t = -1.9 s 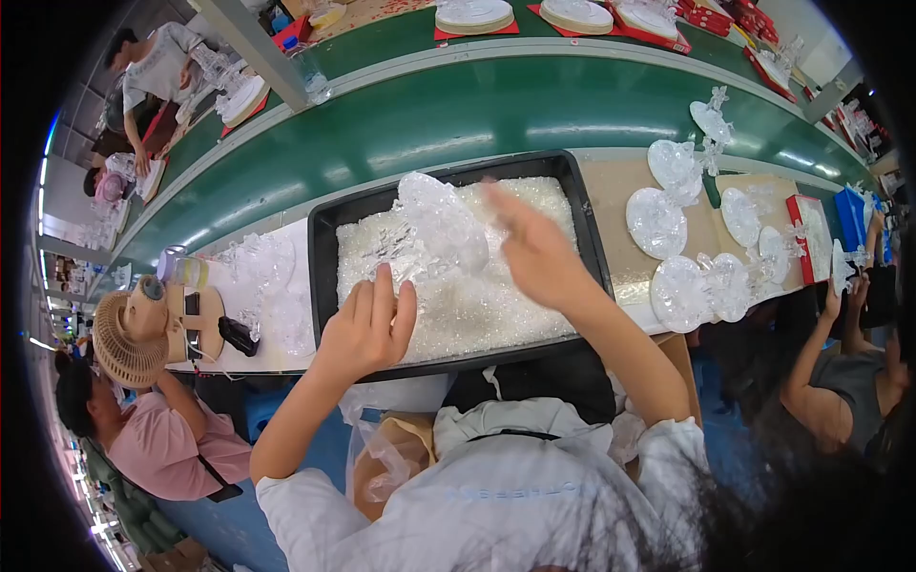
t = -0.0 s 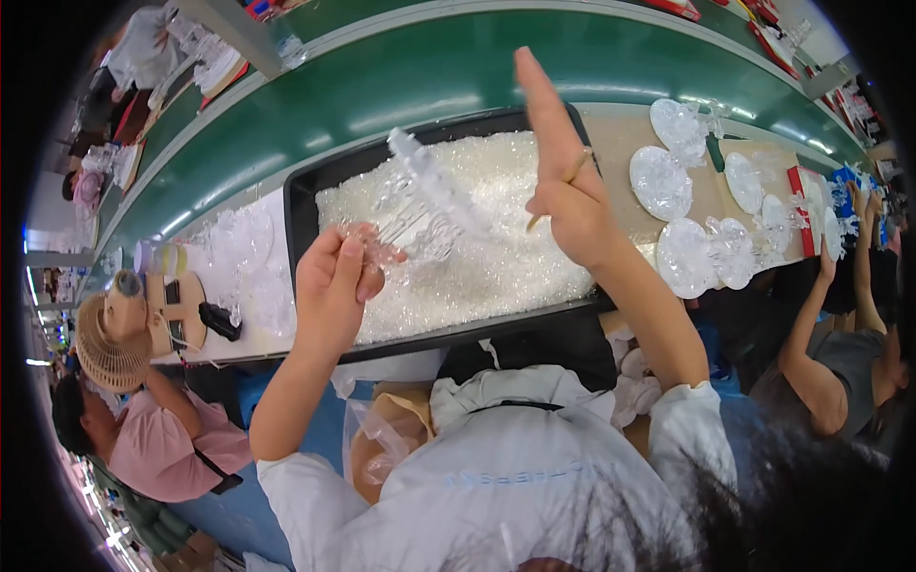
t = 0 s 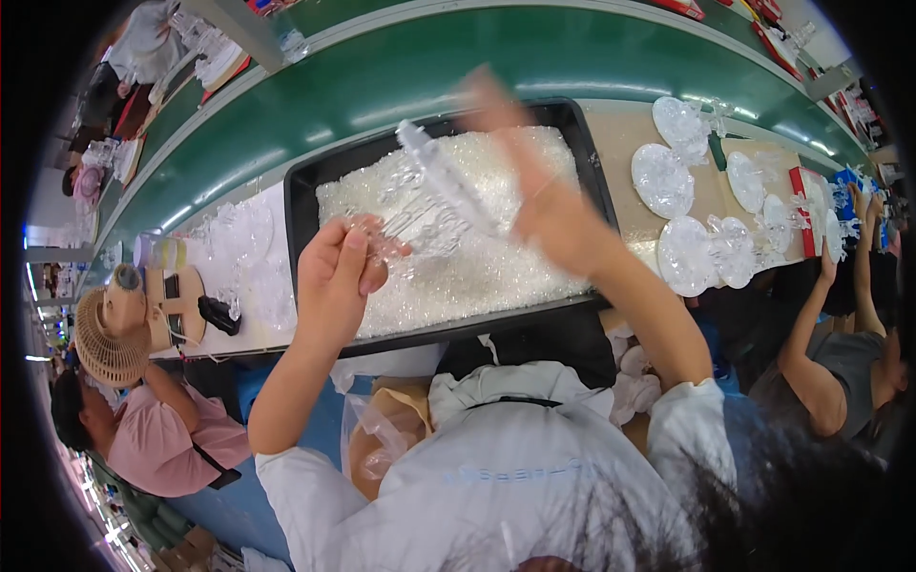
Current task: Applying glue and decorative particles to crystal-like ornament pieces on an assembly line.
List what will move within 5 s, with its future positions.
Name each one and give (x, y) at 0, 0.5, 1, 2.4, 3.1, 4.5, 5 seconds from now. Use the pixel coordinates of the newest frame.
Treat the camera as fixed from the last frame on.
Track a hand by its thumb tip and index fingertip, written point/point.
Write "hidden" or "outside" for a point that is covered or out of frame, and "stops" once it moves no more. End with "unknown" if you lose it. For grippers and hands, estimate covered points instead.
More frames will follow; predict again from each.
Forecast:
clear crystal cross ornament on round white base: (425, 200) (416, 213) (401, 220) (459, 159) (409, 191) (421, 191) (433, 199)
thin wooden brush with gold tip: (560, 189) hidden hidden (547, 262) (561, 291) (481, 327) (533, 290)
left hand: (357, 225)/(381, 225) (342, 234)/(367, 233) (324, 229)/(348, 226) (401, 142)/(391, 98) (351, 145)/(330, 120) (357, 153)/(324, 121) (384, 205)/(356, 165)
right hand: (501, 258)/(435, 154) (506, 225)/(458, 96) (476, 278)/(401, 153) (532, 272)/(506, 140) (606, 299)/(585, 286) (450, 340)/(465, 320) (496, 294)/(503, 267)

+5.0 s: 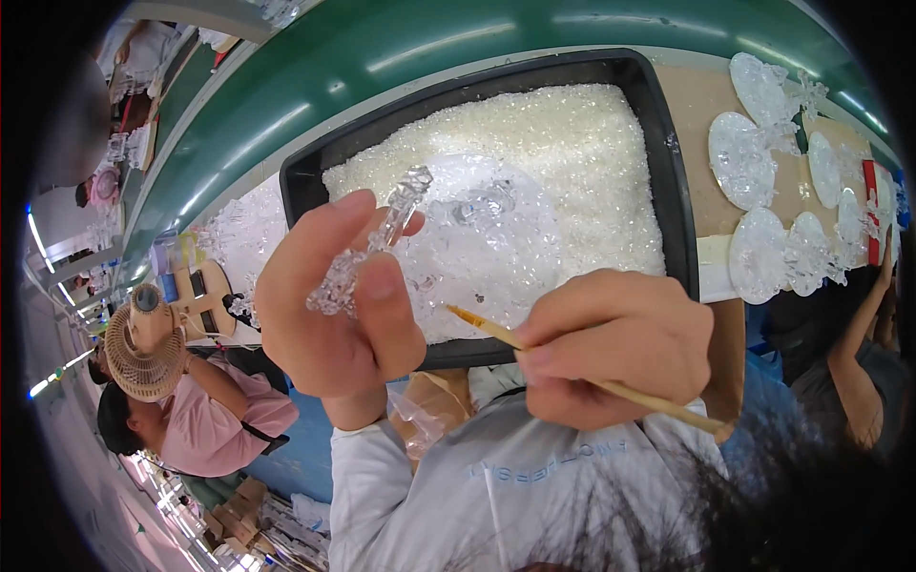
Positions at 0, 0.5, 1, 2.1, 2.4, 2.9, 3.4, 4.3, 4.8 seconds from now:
clear crystal cross ornament on round white base: (444, 240) (448, 244) (451, 244) (439, 268) (435, 282) (433, 284) (442, 272) (450, 263) (449, 266)
thin wooden brush with gold tip: (580, 369) (557, 358) (536, 373) (570, 328) (571, 320) (592, 321) (597, 350) (595, 362) (545, 376)
left hand: (373, 259)/(322, 207) (366, 281)/(324, 230) (374, 289)/(331, 236) (356, 260)/(309, 199) (357, 237)/(318, 164) (370, 258)/(324, 182) (364, 274)/(342, 234) (364, 307)/(340, 256) (388, 314)/(371, 266)
right hand: (533, 359)/(541, 346) (510, 350)/(522, 338) (494, 361)/(505, 348) (531, 296)/(538, 295) (533, 279)/(543, 284) (557, 288)/(574, 292) (550, 331)/(580, 330) (541, 333)/(570, 334) (500, 365)/(521, 355)

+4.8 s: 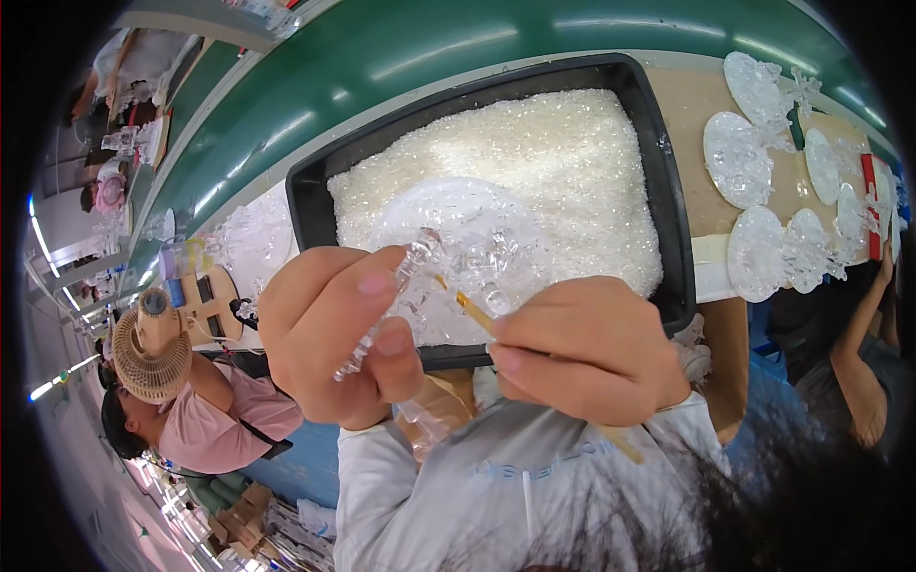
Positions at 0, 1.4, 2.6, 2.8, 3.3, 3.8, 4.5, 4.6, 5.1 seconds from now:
thin wooden brush with gold tip: (541, 372) (549, 341) (582, 355) (599, 349) (617, 351) (608, 387) (613, 370) (610, 368) (568, 369)
left hand: (389, 310)/(373, 264) (353, 280)/(316, 224) (390, 309)/(349, 250) (386, 296)/(368, 258) (356, 305)/(332, 263) (324, 322)/(273, 255) (295, 320)/(251, 265) (298, 320)/(254, 261) (343, 325)/(301, 275)
right hand: (498, 362)/(516, 350) (513, 338)/(518, 333) (542, 351)/(537, 354) (571, 341)/(569, 340) (584, 334)/(598, 327) (555, 400)/(581, 380) (572, 361)/(598, 371) (572, 350)/(591, 361) (535, 344)/(539, 361)

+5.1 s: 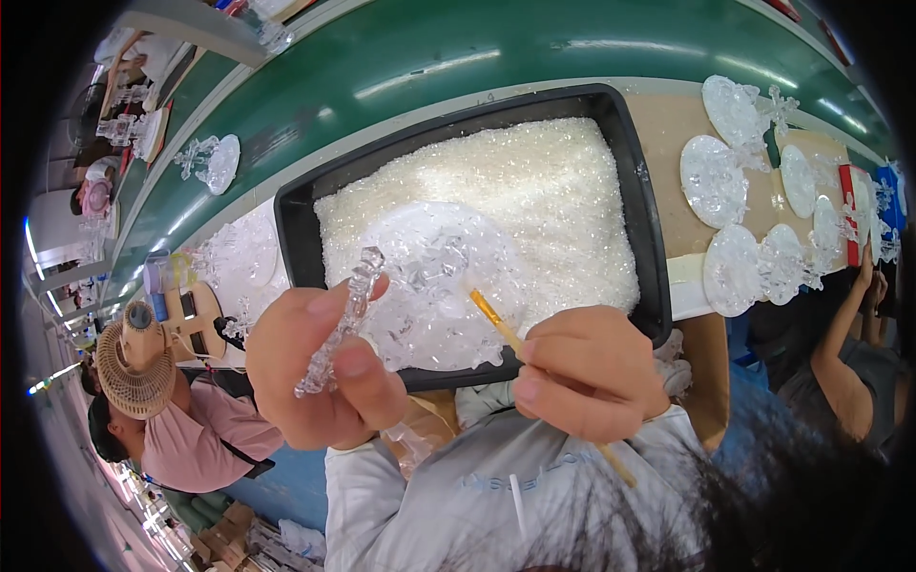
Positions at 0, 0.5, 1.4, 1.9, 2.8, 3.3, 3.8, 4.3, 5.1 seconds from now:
clear crystal cross ornament on round white base: (422, 290) (424, 300) (405, 342) (424, 357) (473, 379) (441, 288) outside (780, 108) (780, 108)
thin wooden brush with gold tip: (551, 386) (626, 381) (634, 368) (611, 381) (571, 367) (678, 350) (567, 318) (614, 343) (514, 206)
clear crystal cross ornament on round white base: (215, 162) (215, 162) (215, 162) (215, 162) (215, 162) (215, 162) (215, 162) (438, 30) (368, 266)
left hand: (339, 348)/(299, 299) (353, 351)/(340, 311) (372, 390)/(346, 401) (400, 415)/(379, 425) (429, 416)/(454, 449) (378, 309)/(377, 300) outside (399, 10)/(395, 24) (348, 199)/(339, 205)
right hand: (519, 364)/(523, 380) (592, 435)/(626, 428) (597, 376)/(626, 370) (579, 385)/(618, 393) (538, 367)/(556, 372) (679, 379)/(695, 346) (560, 308)/(545, 294) (600, 310)/(585, 274) (508, 243)/(512, 237)

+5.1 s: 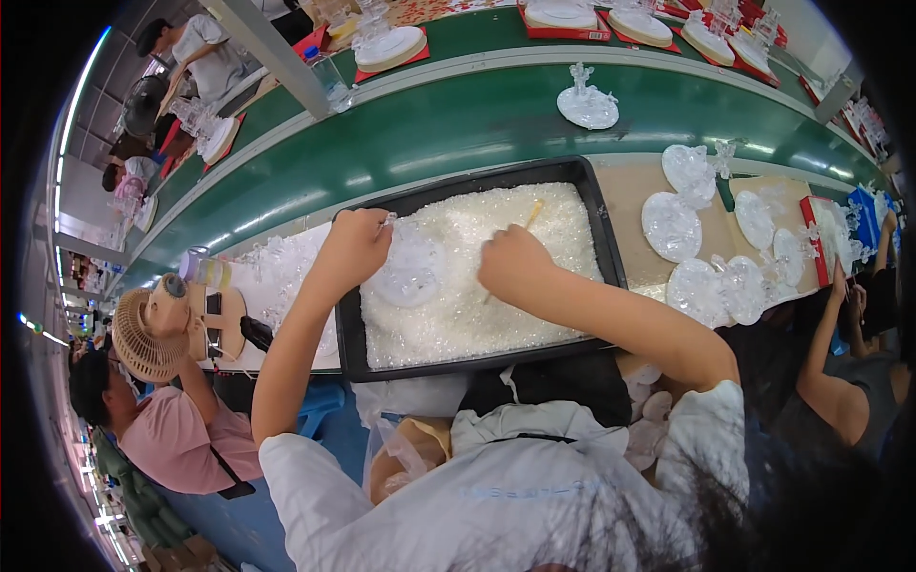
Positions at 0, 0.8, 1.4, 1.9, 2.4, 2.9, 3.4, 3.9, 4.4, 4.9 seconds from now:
thin wooden brush with gold tip: (512, 252) (530, 295) (508, 305) (507, 315) (550, 285) (518, 249) hidden hidden hidden hidden
clear crystal cross ornament on round white base: (406, 263) (403, 278) (420, 286) (431, 275) (429, 270) (449, 254) (475, 240) (453, 224) (444, 233) (447, 254)
left hand: (389, 228)/(381, 233) (357, 252)/(386, 222) (400, 301)/(374, 289) (438, 270)/(410, 278) (417, 271)/(404, 269) (410, 284)/(400, 260) (451, 287)/(439, 269) (431, 278)/(422, 269) (411, 257)/(409, 255) (398, 254)/(408, 256)
right hand: (507, 281)/(510, 277) (520, 319)/(520, 315) (494, 329)/(494, 325) (505, 336)/(493, 334) (541, 290)/(507, 283) (530, 246)/(496, 231) (544, 239)/(502, 211) (532, 259)/(485, 180) (525, 264)/(474, 188) (506, 303)/(448, 216)

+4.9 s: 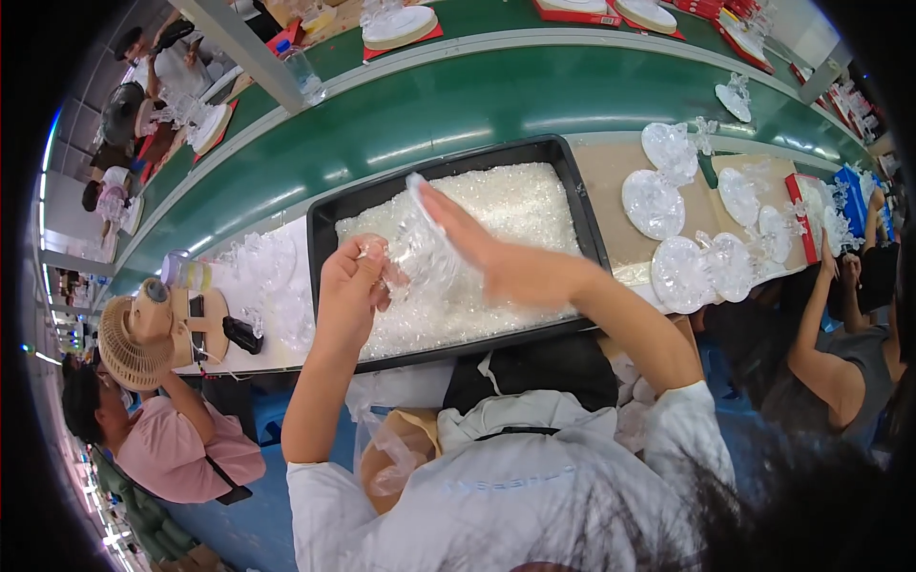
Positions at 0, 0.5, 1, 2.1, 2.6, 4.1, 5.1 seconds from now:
thin wooden brush with gold tip: hidden hidden hidden (524, 265) (532, 270) (483, 284) (491, 285)
clear crystal cross ornament on round white base: (422, 240) (414, 248) (399, 242) (411, 230) (446, 198) (424, 266) (421, 272)
left hand: (371, 242)/(382, 244) (351, 245)/(363, 245) (337, 241)/(353, 240) (355, 291)/(363, 278) (370, 223)/(344, 184) (423, 212)/(412, 193) (411, 217)/(403, 192)
right hand: (484, 288)/(420, 200) (490, 255)/(453, 169) (497, 259)/(455, 179) (499, 239)/(477, 169) (512, 256)/(489, 175) (483, 307)/(478, 291) (474, 291)/(473, 280)

